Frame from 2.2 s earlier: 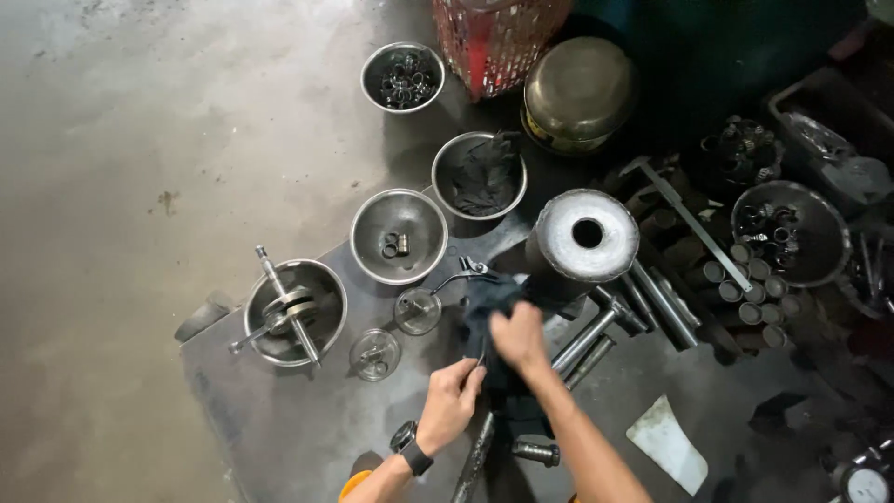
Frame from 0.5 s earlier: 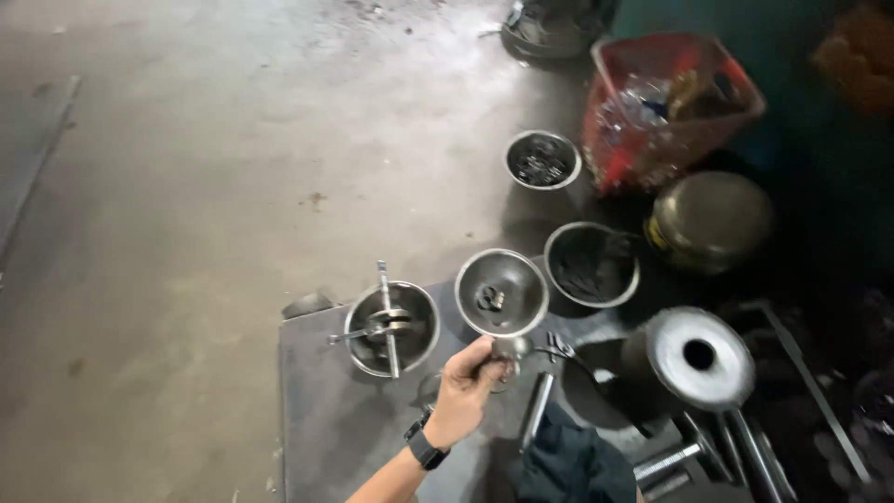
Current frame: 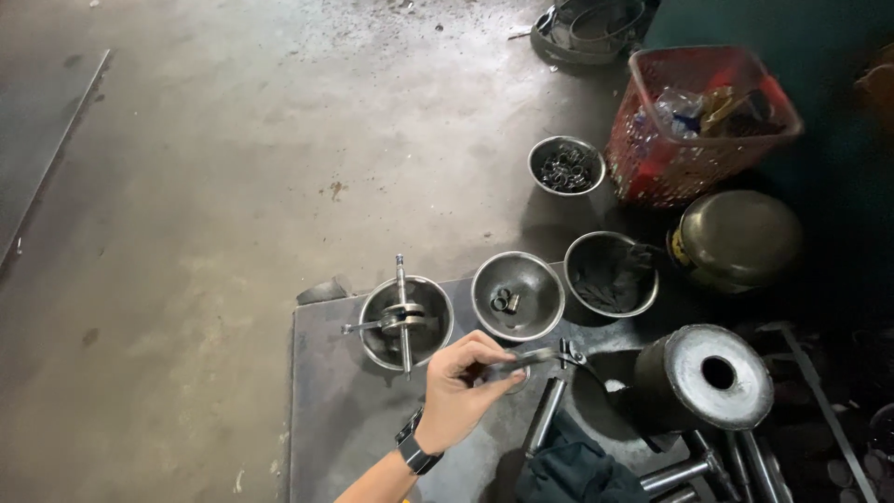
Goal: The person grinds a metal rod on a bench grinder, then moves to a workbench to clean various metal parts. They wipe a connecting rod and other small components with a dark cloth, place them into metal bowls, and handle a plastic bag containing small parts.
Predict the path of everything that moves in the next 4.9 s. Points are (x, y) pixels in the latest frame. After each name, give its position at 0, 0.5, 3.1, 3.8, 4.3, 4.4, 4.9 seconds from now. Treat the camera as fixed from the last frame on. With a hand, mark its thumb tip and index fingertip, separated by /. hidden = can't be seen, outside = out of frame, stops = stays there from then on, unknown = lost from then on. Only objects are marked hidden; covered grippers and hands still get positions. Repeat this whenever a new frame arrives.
steel connecting rod: (522, 361) (516, 378) hidden hidden (717, 353) (792, 333) (778, 48)
dark cloth: (576, 468) (619, 466) hidden (595, 463) (595, 463) (595, 463) hidden
rectangular glass plate: hidden hidden hidden outside (628, 108) (619, 127) (619, 138)
left hand: (519, 379)/(510, 365) (532, 391)/(536, 385) (703, 296)/(722, 293) (872, 323)/(873, 169) (658, 137)/(634, 50) (652, 142)/(600, 31) (685, 176)/(665, 61)

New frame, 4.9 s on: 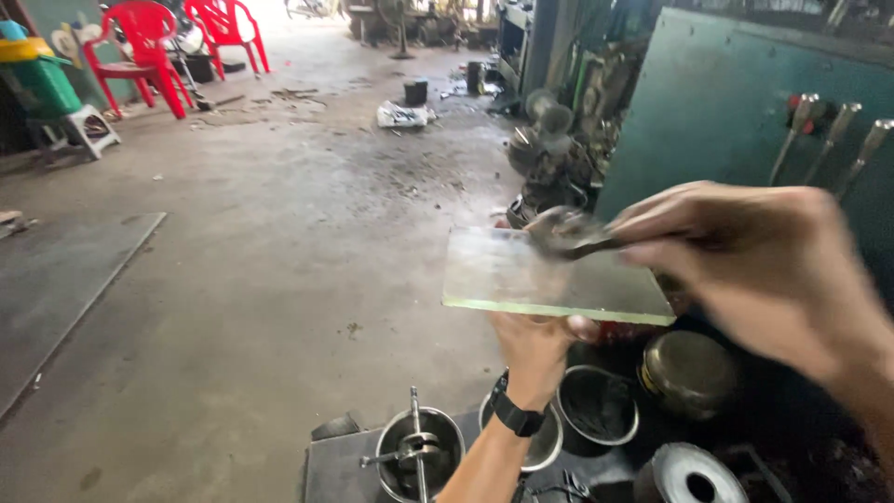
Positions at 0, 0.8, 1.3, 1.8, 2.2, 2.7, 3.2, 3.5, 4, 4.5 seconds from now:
steel connecting rod: (603, 242) (530, 248) (529, 249) (535, 261) (556, 223) (546, 260) (536, 264) (528, 263) (518, 267) (510, 269)
rectangular glass plate: (552, 277) (516, 262) (519, 262) (532, 269) (527, 273) (531, 272) (531, 278) (525, 275) (520, 277) (514, 277)
left hand: (586, 294)/(565, 244) (541, 304)/(475, 210) (545, 306)/(476, 212) (558, 307)/(502, 223) (543, 291)/(527, 276) (572, 311)/(532, 255) (575, 307)/(482, 216) (547, 332)/(475, 216) (537, 327)/(476, 220) (532, 325)/(473, 223)
right hand: (656, 250)/(634, 232) (610, 234)/(604, 218) (630, 233)/(634, 214) (586, 241)/(570, 200) (570, 244)/(561, 217) (570, 257)/(547, 250) (596, 230)/(591, 223) (597, 227)/(591, 214) (596, 224)/(580, 201) (580, 228)/(559, 208)

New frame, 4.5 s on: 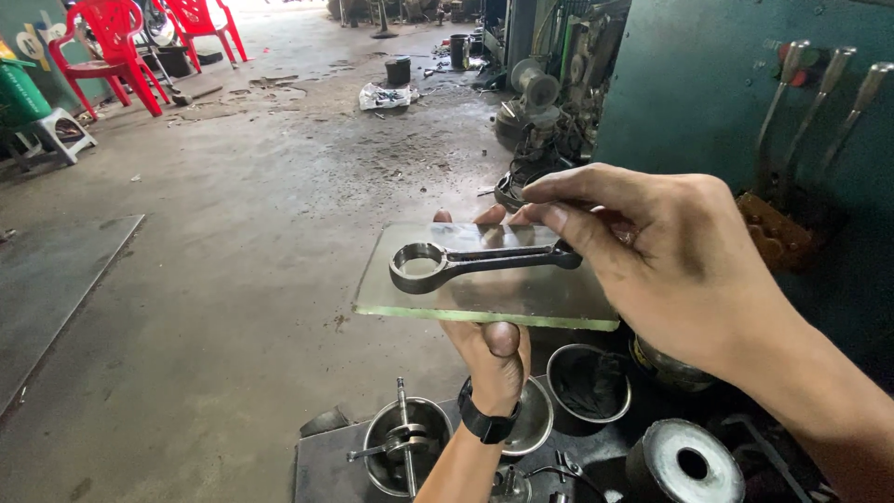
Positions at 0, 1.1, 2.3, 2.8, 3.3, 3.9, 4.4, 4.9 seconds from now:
steel connecting rod: (486, 260) (698, 487) (698, 487) (698, 487) (698, 487) (666, 486) hidden hidden
rectangular glass plate: (485, 275) (683, 338) hidden outside hidden hidden hidden hidden
left hand: (501, 335)/(441, 215) (691, 371)/(643, 282) unknown
right hand: (553, 218)/(530, 195) (721, 446)/(724, 435) outside outside outside outside outside outside

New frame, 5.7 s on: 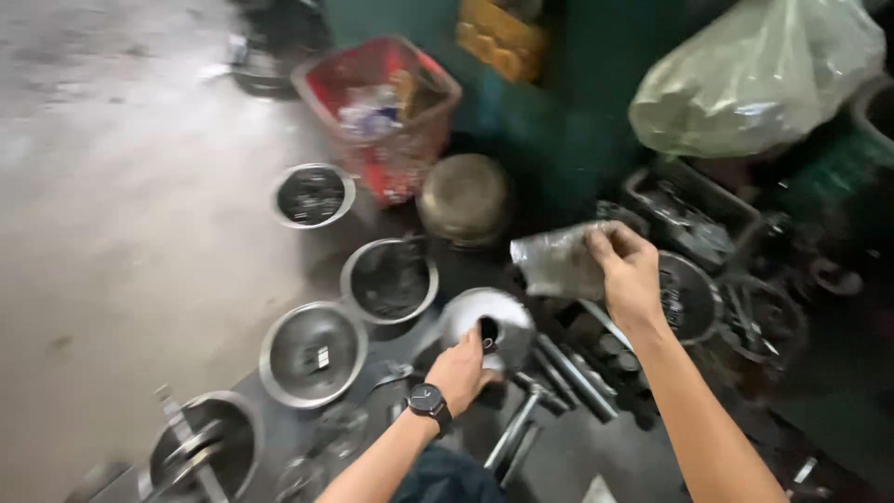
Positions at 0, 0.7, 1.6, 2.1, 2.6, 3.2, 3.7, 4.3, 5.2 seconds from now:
steel connecting rod: hidden outside (350, 446) hidden hidden hidden (382, 467) (349, 482) (353, 462)
clear plastic bag of metal pins: (562, 261) (473, 454) (457, 412) (477, 450) stops
clear plastic bag of pink-capped tubes: hidden hidden hidden hidden hidden (661, 207) (451, 372) (392, 377) (370, 425)
left hand: (488, 370)/(477, 334) outside/(415, 480) (379, 428)/(393, 399) (470, 364)/(511, 333) (488, 402)/(507, 372) (486, 372)/(518, 342) (396, 422)/(413, 426) (367, 442)/(364, 441) (374, 447)/(377, 446)
right hand: (603, 229)/(597, 230) (472, 324)/(449, 397) (485, 402)/(481, 405) (637, 305)/(634, 309) (703, 247)/(708, 243) (702, 212)/(700, 217) (522, 314)/(512, 322) (413, 413)/(407, 392) (393, 451)/(388, 429)

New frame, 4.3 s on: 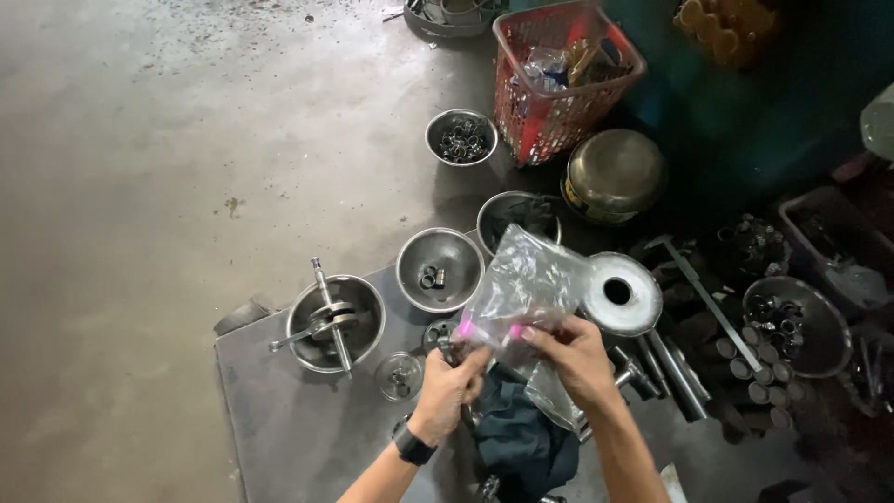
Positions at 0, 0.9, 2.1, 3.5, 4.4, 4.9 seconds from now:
steel connecting rod: (460, 374) (463, 360) (442, 365) (473, 350) (474, 365) (460, 365)
clear plastic bag of pink-capped tubes: (522, 296) (488, 333) (519, 341) hidden (563, 386) (563, 386)
small translucent plastic tube: hidden hidden hidden (496, 322) (491, 338) (483, 339)
pink tube cap: hidden hidden hidden (511, 344) (505, 364) (500, 367)
left hand: (485, 346)/(480, 344) (489, 352)/(489, 353) (466, 333)/(477, 319) (502, 327)/(514, 319) (499, 338)/(504, 344) (494, 345)/(498, 338)
right hand: (529, 335)/(524, 318) (502, 363)/(497, 345) (533, 354)/(530, 339) (520, 337)/(497, 336) (500, 376)/(486, 358) (499, 363)/(480, 357)

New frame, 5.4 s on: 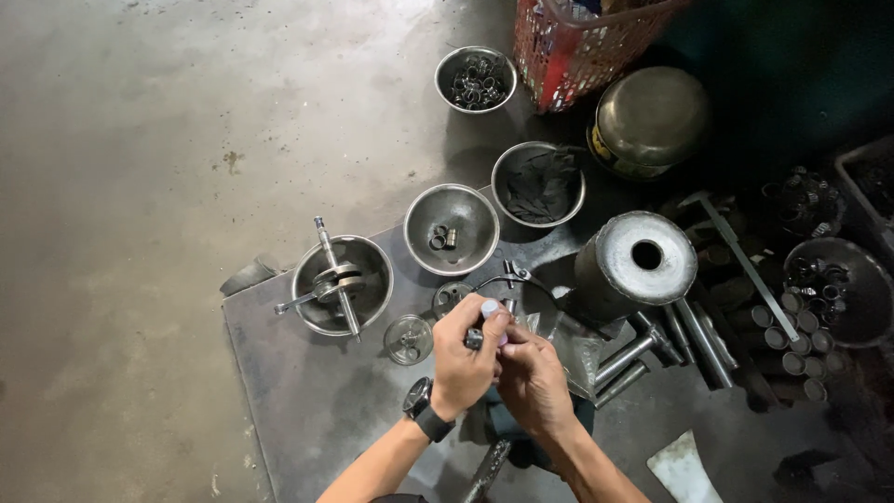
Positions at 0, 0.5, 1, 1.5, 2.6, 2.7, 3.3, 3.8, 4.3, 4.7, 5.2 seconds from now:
steel connecting rod: (474, 341) (474, 340) (478, 340) (470, 356) (500, 329) (501, 333) (508, 342) (504, 338) (502, 337) (508, 340) (502, 336)
small translucent plastic tube: (492, 312) (492, 311) (486, 313) (449, 303) (474, 315) (478, 317) (489, 326) (482, 321) (479, 322) (484, 323) (474, 320)
pink tube cap: (503, 340) (504, 341) (503, 342) (503, 343) hidden hidden hidden hidden (558, 349) (564, 340) (558, 342)
short steel piston pin: hidden hidden hidden (486, 348) (531, 318) (524, 317) (526, 321) (520, 314) (517, 317) (524, 317) (515, 312)
left hand: (500, 310)/(503, 317) (503, 312)/(500, 315) (502, 311)/(494, 321) (428, 277)/(457, 295) (487, 308)/(506, 305) (492, 312)/(509, 308) (513, 322)/(524, 321) (505, 317)/(517, 318) (501, 318)/(513, 319) (506, 315)/(520, 318) (497, 313)/(510, 315)
right hand: (509, 344)/(491, 332) (512, 347)/(485, 327) (492, 359)/(479, 339) (495, 352)/(487, 343) (534, 333)/(543, 315) (529, 335)/(539, 316) (526, 336)/(533, 313) (533, 332)/(537, 313) (528, 336)/(530, 316) (527, 331)/(531, 311) (523, 325)/(526, 312)

